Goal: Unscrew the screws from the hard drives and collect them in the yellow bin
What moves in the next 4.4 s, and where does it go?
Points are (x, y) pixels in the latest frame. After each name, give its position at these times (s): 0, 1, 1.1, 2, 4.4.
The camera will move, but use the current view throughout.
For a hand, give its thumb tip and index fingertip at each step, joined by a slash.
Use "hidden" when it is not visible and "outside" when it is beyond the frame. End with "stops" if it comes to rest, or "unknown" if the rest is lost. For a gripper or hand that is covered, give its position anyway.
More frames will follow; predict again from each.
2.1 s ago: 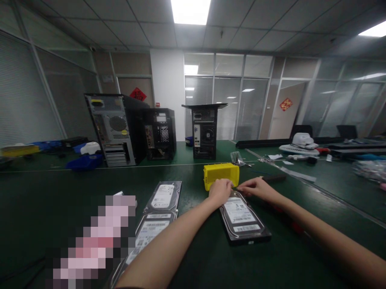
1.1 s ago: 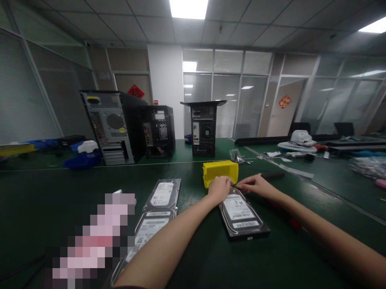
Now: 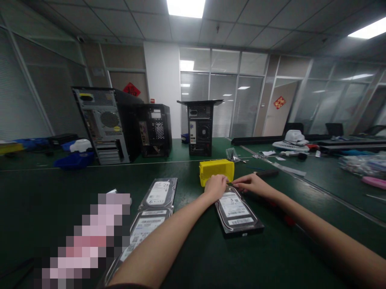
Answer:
left hand: (226, 178)/(229, 183) (228, 177)/(230, 172) (228, 177)/(230, 172) (225, 178)/(227, 175) (225, 180)/(227, 177)

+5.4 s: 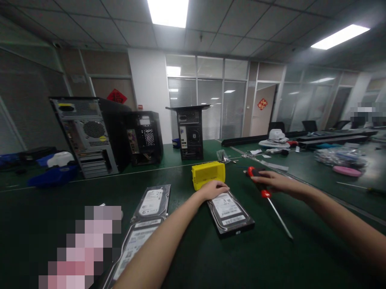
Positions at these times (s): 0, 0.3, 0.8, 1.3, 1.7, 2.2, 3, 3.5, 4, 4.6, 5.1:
red and black screwdriver: (265, 193) (243, 150) (236, 157) (234, 158) stops
right hand: (251, 178)/(253, 178) (244, 137)/(252, 128) (235, 145)/(238, 135) (234, 147)/(237, 136) stops

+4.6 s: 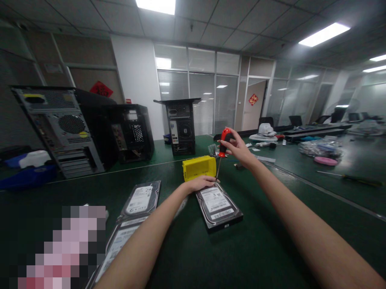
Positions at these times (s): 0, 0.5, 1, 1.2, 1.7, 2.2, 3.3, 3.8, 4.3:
red and black screwdriver: (221, 153) (222, 153) (221, 153) (221, 154) (220, 154) (220, 154) (219, 154) (216, 153) (216, 148)
left hand: (215, 185)/(221, 183) (214, 186)/(220, 183) (214, 186)/(218, 181) (214, 186)/(216, 179) (212, 184)/(220, 181) (212, 183)/(219, 181) (213, 183)/(216, 176) (213, 179)/(217, 175) (218, 178)/(219, 176)
right hand: (221, 142)/(225, 128) (222, 142)/(225, 128) (221, 143)/(225, 129) (220, 143)/(224, 129) (219, 144)/(221, 129) (218, 144)/(220, 128) (217, 144)/(221, 130) (209, 146)/(214, 128) (209, 132)/(210, 133)

